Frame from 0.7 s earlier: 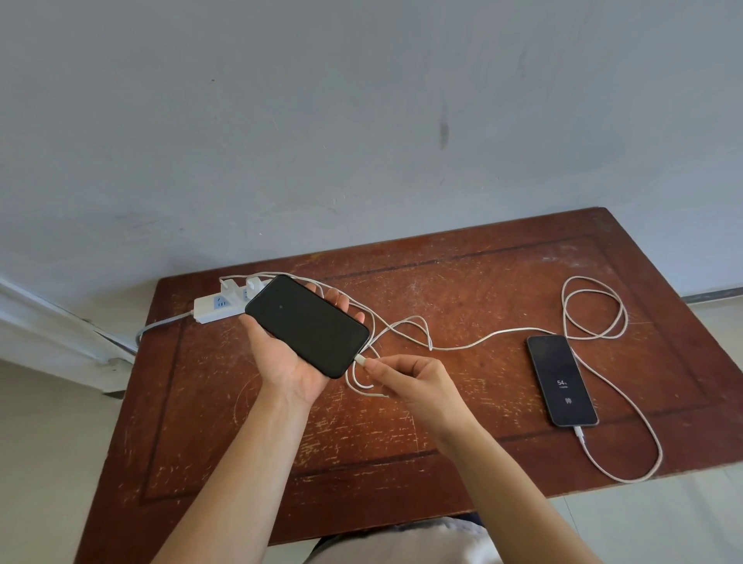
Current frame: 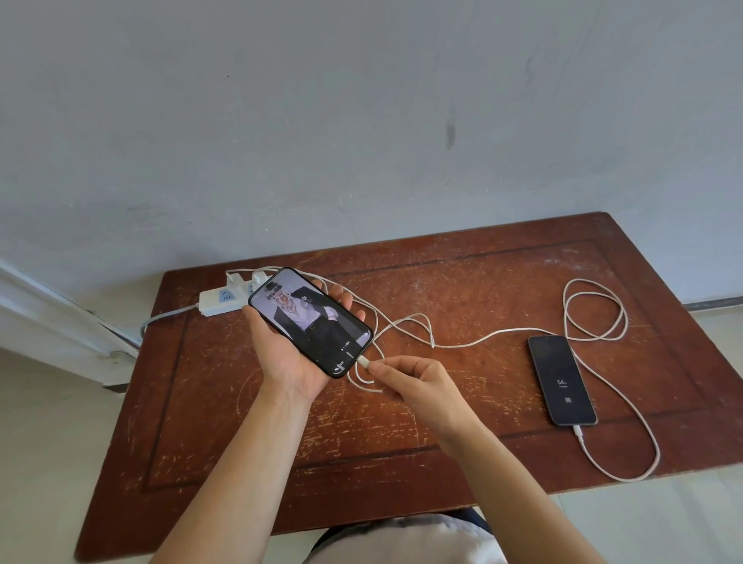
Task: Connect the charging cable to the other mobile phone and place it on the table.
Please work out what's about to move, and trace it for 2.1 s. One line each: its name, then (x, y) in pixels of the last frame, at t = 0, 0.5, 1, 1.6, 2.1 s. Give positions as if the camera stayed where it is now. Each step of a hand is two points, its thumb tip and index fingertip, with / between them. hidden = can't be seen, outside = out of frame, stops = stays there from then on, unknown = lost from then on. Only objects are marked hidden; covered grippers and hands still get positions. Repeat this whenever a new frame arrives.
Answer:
black smartphone: (311, 322) (309, 333) (299, 356) (293, 388) (288, 377)
white charging cable: (365, 363) (363, 375) (350, 408) (313, 438) (313, 438)
left hand: (261, 293)/(314, 282) (255, 305)/(312, 292) (252, 326)/(293, 319) (275, 384)/(285, 375) (267, 380)/(282, 371)
right hand: (369, 360)/(363, 374) (370, 368)/(362, 371) (356, 372)/(343, 376) (326, 417)/(321, 417) (315, 409)/(308, 402)

